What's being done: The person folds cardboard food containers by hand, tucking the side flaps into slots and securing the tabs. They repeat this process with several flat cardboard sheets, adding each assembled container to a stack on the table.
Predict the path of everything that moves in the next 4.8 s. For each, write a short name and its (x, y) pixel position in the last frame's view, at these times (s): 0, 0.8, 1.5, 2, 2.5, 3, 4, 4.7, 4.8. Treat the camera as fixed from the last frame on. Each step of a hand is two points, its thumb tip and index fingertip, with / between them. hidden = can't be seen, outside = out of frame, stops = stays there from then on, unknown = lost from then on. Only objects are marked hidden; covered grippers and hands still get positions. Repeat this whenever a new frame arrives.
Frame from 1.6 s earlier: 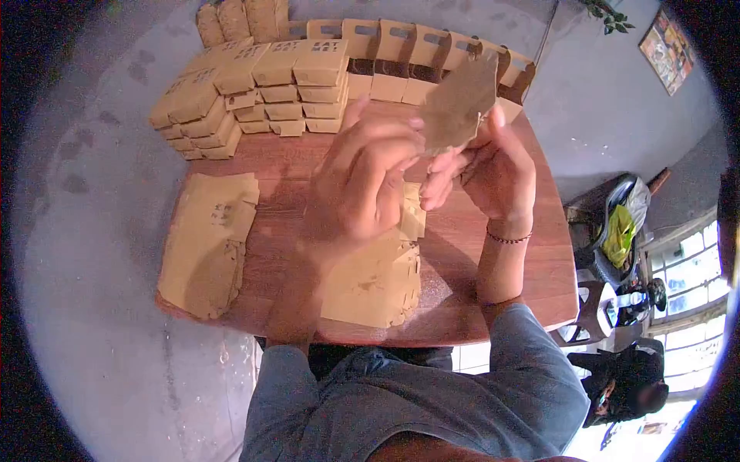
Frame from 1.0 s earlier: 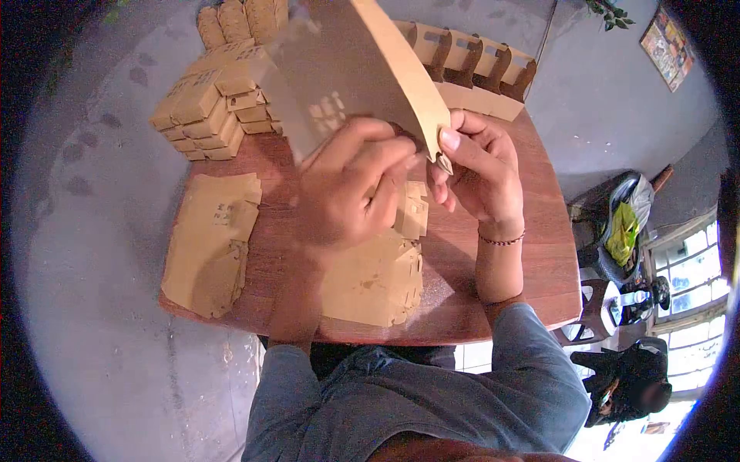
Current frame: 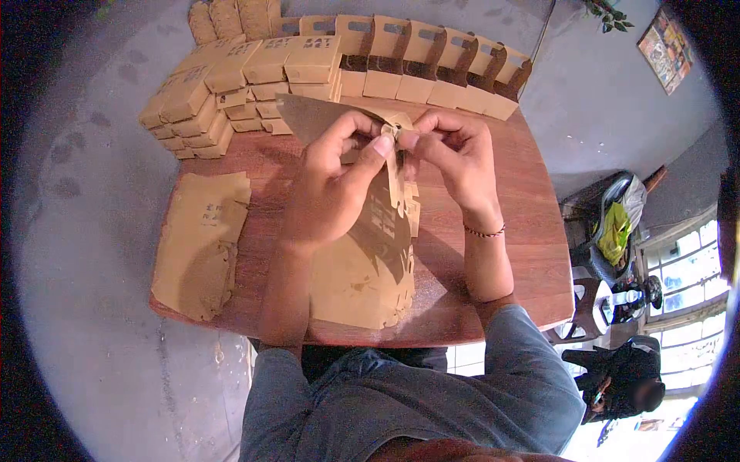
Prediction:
brown cardboard food container: (376, 150) (401, 167) (407, 181) (402, 183) (394, 195) (391, 201) (384, 192) (359, 176) (359, 175)
left hand: (385, 138)/(384, 143) (403, 159)/(392, 156) (410, 166)/(399, 164) (408, 151)/(378, 131) (397, 161)/(380, 122) (393, 154)/(366, 128) (369, 127)/(368, 122) (320, 111)/(301, 84) (312, 110)/(290, 83)
right hand: (404, 139)/(405, 149) (416, 162)/(423, 168) (427, 159)/(433, 161) (417, 158)/(445, 156) (414, 158)/(406, 135) (420, 154)/(413, 143) (418, 151)/(408, 127) (382, 219)/(355, 186) (386, 216)/(364, 185)

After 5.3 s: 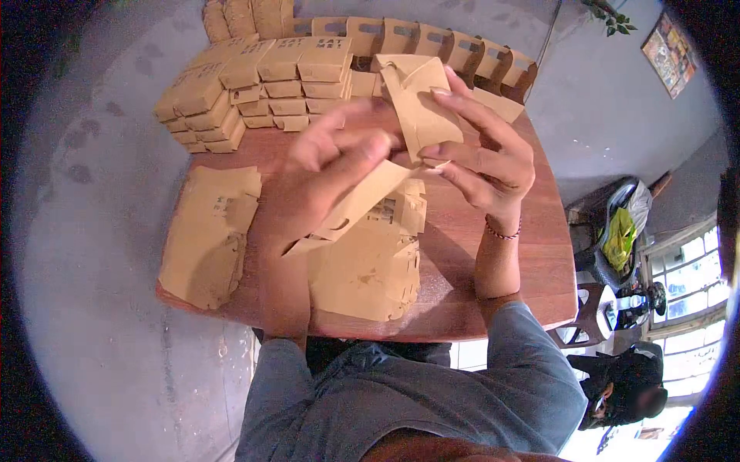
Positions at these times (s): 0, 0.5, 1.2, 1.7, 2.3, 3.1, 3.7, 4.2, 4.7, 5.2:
brown cardboard food container: (407, 141) (398, 128) (384, 125) (378, 122) (386, 122) (396, 123) (401, 119) (403, 115) (378, 103) (366, 106)
left hand: (378, 145)/(377, 114) (397, 143)/(398, 132) (395, 136)/(391, 120) (378, 132)/(375, 118) (390, 129)/(382, 121) (401, 136)/(394, 129) (397, 134)/(393, 130) (411, 143)/(405, 132) (410, 157)/(404, 131) (416, 161)/(406, 124)
right hand: (432, 174)/(433, 146) (419, 161)/(426, 149) (415, 140)/(419, 130) (405, 148)/(403, 126) (406, 147)/(414, 119) (426, 132)/(426, 130) (421, 140)/(426, 135) (417, 135)/(443, 91) (407, 139)/(402, 140) (410, 144)/(415, 150)

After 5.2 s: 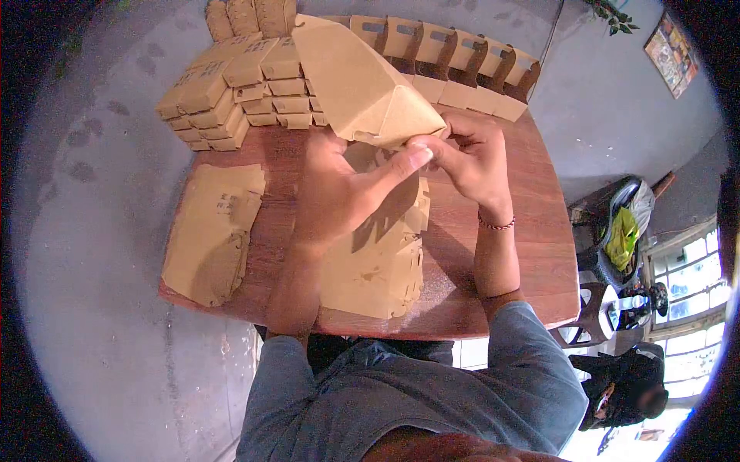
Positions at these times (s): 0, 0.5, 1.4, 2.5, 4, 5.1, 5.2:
brown cardboard food container: (370, 104) (370, 100) (405, 131) (402, 150) (399, 199) (379, 174) (379, 176)
left hand: (419, 158)/(409, 122) (417, 169)/(404, 130) (416, 196)/(431, 180) (386, 130)/(377, 102) (371, 166)/(380, 153) (340, 119)/(310, 125) (337, 114)/(315, 116)
right hand: (413, 141)/(418, 147) (402, 149)/(414, 152) (472, 110)/(453, 110) (408, 140)/(417, 120) (401, 162)/(400, 163) (390, 152)/(393, 140) (391, 161)/(389, 152)

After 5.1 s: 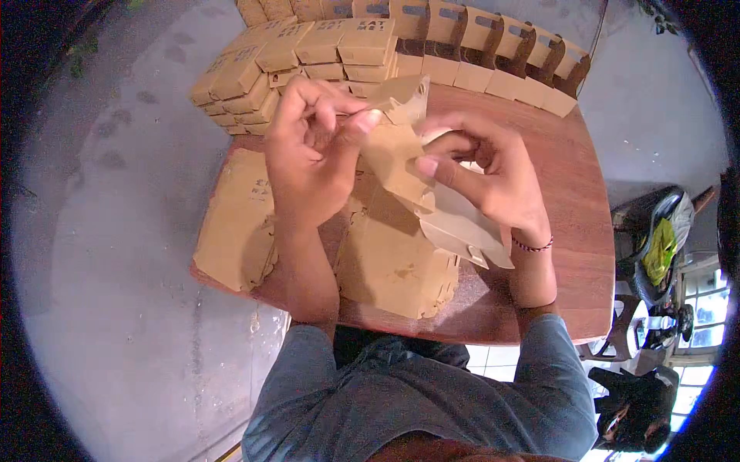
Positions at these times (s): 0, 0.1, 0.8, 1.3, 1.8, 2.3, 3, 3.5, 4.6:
brown cardboard food container: (414, 179) (415, 180) (442, 114) (448, 112) (453, 117) (434, 134) (438, 173) (243, 149) (316, 159)
left hand: (371, 114)/(336, 121) (367, 109)/(341, 112) (421, 144)/(408, 125) (415, 133)/(408, 120) (423, 148)/(418, 137) (429, 176)/(389, 73) (435, 187)/(442, 100) (231, 112)/(272, 69) (292, 87)/(333, 70)
right hand: (428, 153)/(433, 139) (429, 163)/(428, 152) (445, 134)/(449, 119) (445, 142)/(447, 116) (448, 152)/(457, 144) (442, 190)/(435, 155) (461, 164)/(439, 173) (518, 137)/(490, 103) (424, 225)/(418, 186)

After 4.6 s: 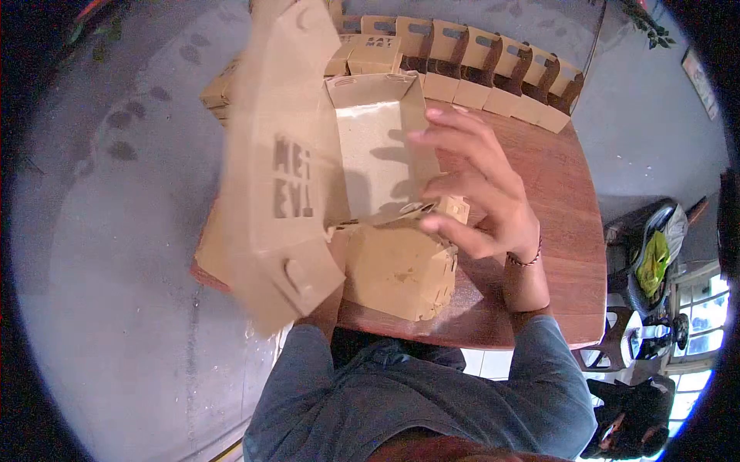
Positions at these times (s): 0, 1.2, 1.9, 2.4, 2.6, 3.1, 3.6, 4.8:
brown cardboard food container: (330, 162) (330, 149) (408, 219) (420, 165) (426, 170) stops
left hand: (312, 95)/(350, 81) (334, 93)/(352, 87) (348, 107)/(358, 104) (312, 92)/(327, 85) (384, 102)/(390, 98) (428, 129)/(423, 107) (430, 130)/(426, 104) (433, 157)/(432, 127)
right hand: (429, 218)/(426, 182) (447, 159)/(441, 99) (422, 182)/(412, 167) (455, 144)/(453, 129) (453, 154)/(453, 137) (459, 136)/(463, 132) (449, 134)/(461, 133) (454, 164)/(461, 158)

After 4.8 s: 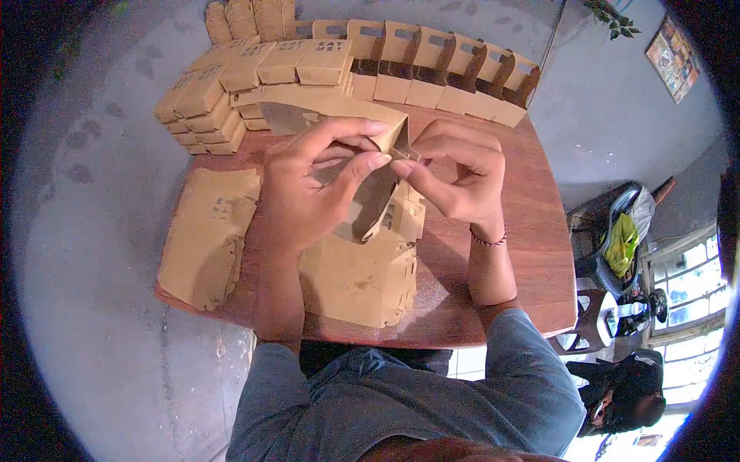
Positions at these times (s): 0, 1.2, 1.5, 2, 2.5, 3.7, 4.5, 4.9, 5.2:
brown cardboard food container: (372, 173) (376, 181) (373, 186) (365, 184) (340, 187) (338, 162) (393, 174) (389, 177) (391, 185)
left hand: (377, 161)/(374, 130) (370, 154)/(370, 117) (374, 149)/(357, 126) (381, 149)/(358, 122) (389, 153)/(368, 121) (292, 103)/(287, 106) (371, 140)/(365, 123) (370, 142)/(360, 124) (374, 146)/(365, 135)
right hand: (400, 167)/(408, 159) (393, 169)/(405, 162) (381, 161)/(402, 129) (384, 147)/(386, 119) (381, 155)/(386, 122) (420, 141)/(413, 148) (437, 129)/(429, 142) (433, 128)/(429, 134) (409, 140)/(412, 139)

